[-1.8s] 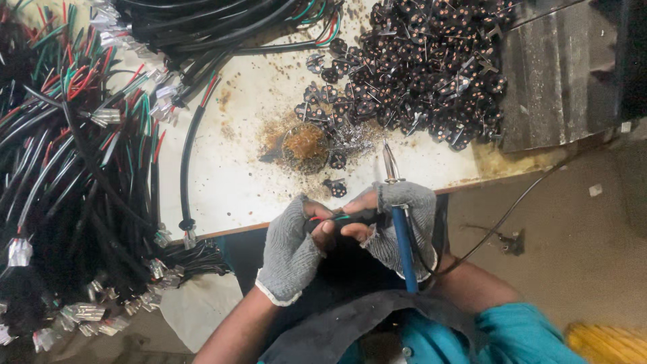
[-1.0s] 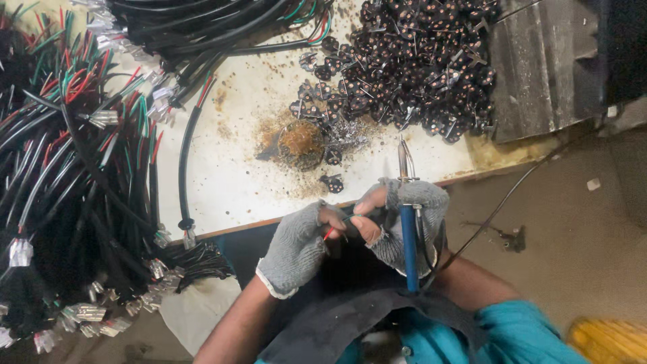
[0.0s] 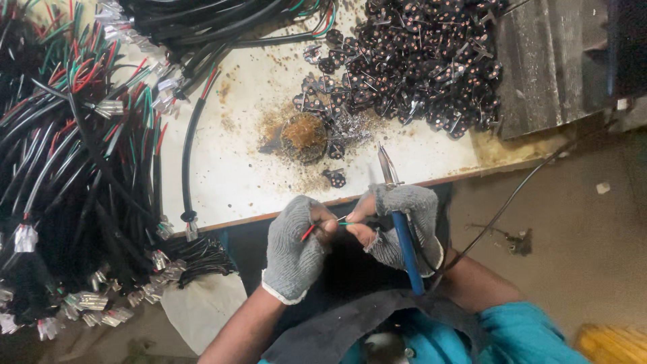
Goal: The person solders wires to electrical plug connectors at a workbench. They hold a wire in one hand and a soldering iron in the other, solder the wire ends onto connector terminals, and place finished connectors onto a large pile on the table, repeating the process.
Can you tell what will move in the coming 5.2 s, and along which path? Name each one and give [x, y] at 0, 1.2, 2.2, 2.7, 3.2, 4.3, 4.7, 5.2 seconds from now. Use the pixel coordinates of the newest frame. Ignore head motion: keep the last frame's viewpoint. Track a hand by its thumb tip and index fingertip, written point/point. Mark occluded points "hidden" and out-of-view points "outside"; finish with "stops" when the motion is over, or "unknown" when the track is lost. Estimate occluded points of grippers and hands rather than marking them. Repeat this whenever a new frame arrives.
blue-handled soldering iron: [400, 222] [390, 199] [368, 197] [385, 199] [387, 223] [387, 242] stops
black cable with red and green wires: [326, 223] [317, 218] [266, 168] [308, 217] [317, 213] stops
left hand: [337, 222]/[330, 224] [336, 213]/[326, 214] [290, 156]/[279, 160] [322, 204]/[314, 204] [327, 201]/[319, 198] [329, 205]/[320, 200] stops
right hand: [348, 222]/[356, 218] [345, 205]/[352, 201] [339, 199]/[347, 183] [350, 224]/[354, 188] [363, 243]/[362, 204] [374, 247]/[371, 242] [372, 238]/[368, 224] [375, 245]/[374, 233]

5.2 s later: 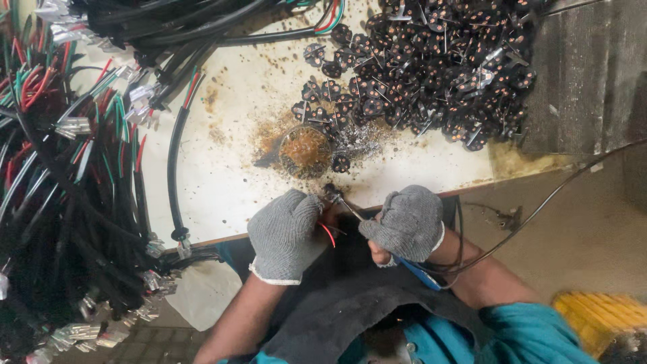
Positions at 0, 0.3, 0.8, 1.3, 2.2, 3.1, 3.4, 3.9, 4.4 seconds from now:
blue-handled soldering iron: [388, 246] [385, 243] [402, 237] [390, 220] [389, 216] [377, 224] [386, 226] [401, 218] [399, 216]
left hand: [335, 214]/[323, 207] [333, 215]/[322, 206] [332, 211]/[324, 203] [330, 206]/[322, 202] [330, 215]/[321, 208] [328, 219]/[322, 199] [330, 222]/[320, 202] [340, 234]/[330, 230] [339, 225]/[325, 220]
right hand: [376, 247]/[376, 236] [377, 252]/[375, 238] [377, 233]/[377, 221] [363, 211]/[358, 203] [351, 197]/[343, 190] [333, 227]/[328, 217] [337, 224]/[336, 217] [349, 228]/[349, 223] [341, 225]/[347, 218]

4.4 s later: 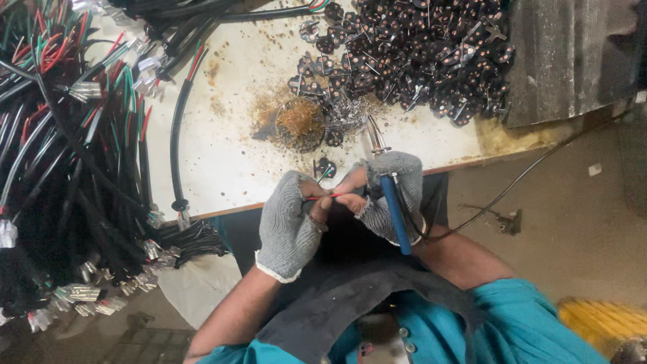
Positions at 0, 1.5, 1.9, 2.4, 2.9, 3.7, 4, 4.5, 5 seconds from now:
blue-handled soldering iron: [389, 187] [382, 170] [381, 174] [378, 177] [380, 178] [364, 192] [363, 189] [360, 190] [369, 191]
black cable with red and green wires: [321, 197] [256, 136] [256, 139] [257, 140] [265, 168] [309, 178] [313, 180] [311, 178] [312, 174]
small round black connector: [326, 168] [249, 100] [248, 102] [250, 102] [264, 130] [324, 175] [323, 171] stops
left hand: [332, 199]/[320, 196] [272, 132]/[261, 137] [271, 133]/[264, 137] [274, 135]/[266, 138] [286, 160]/[275, 166] [316, 191]/[308, 185] [312, 191]/[309, 181] [313, 184]/[309, 179] [317, 179]/[309, 178]
right hand: [334, 196]/[340, 190] [343, 178]/[347, 173] [341, 169]/[346, 166] [339, 169]/[342, 168] [339, 170]/[343, 166] [340, 182]/[336, 172] [340, 187]/[341, 176] [342, 191]/[335, 179] [341, 202]/[340, 179]

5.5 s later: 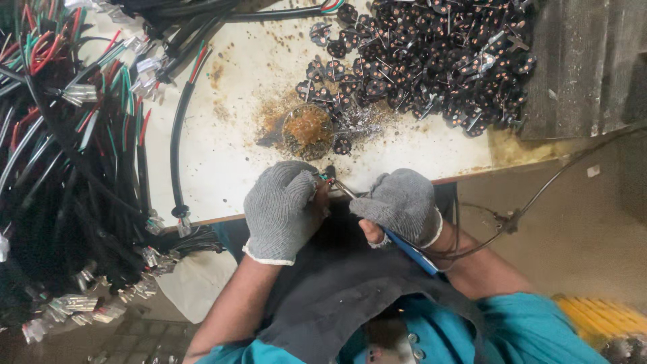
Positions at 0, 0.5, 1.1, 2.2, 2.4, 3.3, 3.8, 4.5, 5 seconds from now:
blue-handled soldering iron: [385, 229] [379, 230] [387, 229] [392, 234] [393, 234] [378, 196] [369, 192] [402, 173] [384, 162]
left hand: [323, 184]/[315, 185] [323, 192]/[317, 185] [325, 188]/[317, 185] [327, 185]/[317, 184] [327, 181]/[317, 183] [325, 194]/[317, 188] [316, 193]/[313, 181] [271, 22]/outside [330, 205]/[325, 191]
right hand: [359, 223]/[356, 209] [361, 237]/[359, 224] [368, 226]/[357, 212] [369, 223]/[361, 211] [370, 226]/[359, 215] [346, 191]/[338, 182] [340, 185]/[333, 178] [361, 172]/[383, 143] [349, 155]/[355, 144]

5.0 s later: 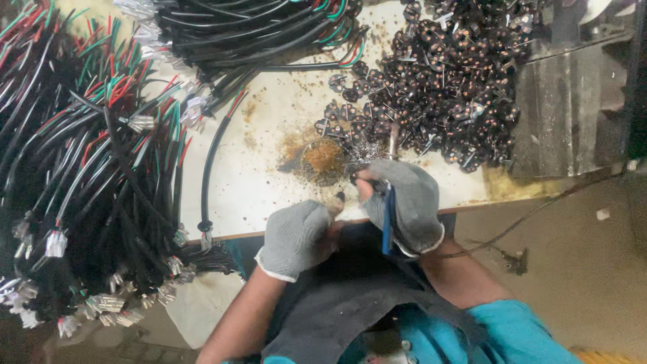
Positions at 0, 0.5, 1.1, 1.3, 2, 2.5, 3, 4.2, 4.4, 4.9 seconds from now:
blue-handled soldering iron: [389, 192] [396, 215] [419, 215] [405, 213] [395, 205] stops
small round black connector: [357, 178] [350, 218] [358, 198] [365, 200] [376, 198] stops
left hand: [339, 230]/[335, 216] [337, 227]/[348, 216] [344, 224]/[327, 228] [347, 228]/[330, 233] [360, 222]/[338, 222] stops
right hand: [358, 185]/[364, 175] [353, 219]/[360, 213] [372, 210]/[373, 209] [365, 205]/[370, 190] [365, 195]/[373, 191] stops

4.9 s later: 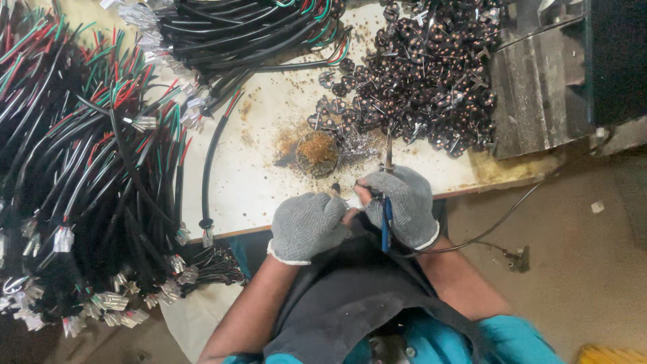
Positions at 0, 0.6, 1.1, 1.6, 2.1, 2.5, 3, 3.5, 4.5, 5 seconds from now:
blue-handled soldering iron: [387, 194] [395, 204] [394, 193] [389, 200] [401, 193] [385, 211] [392, 196] [386, 220] [385, 196] [379, 200]
small round black connector: [369, 189] [358, 201] [352, 196] [352, 205] [356, 200] [345, 209] hidden hidden [345, 197] [345, 193]
left hand: [353, 213]/[334, 217] [340, 233]/[333, 222] [373, 248]/[363, 230] unknown
right hand: [359, 187]/[364, 183] [361, 201]/[366, 195] [355, 200]/[359, 197] [355, 209]/[360, 202] [358, 202]/[364, 198] [350, 214]/[356, 208] [347, 206]/[355, 203] [357, 216]/[353, 206] [346, 200]/[363, 193] [343, 204]/[359, 192]

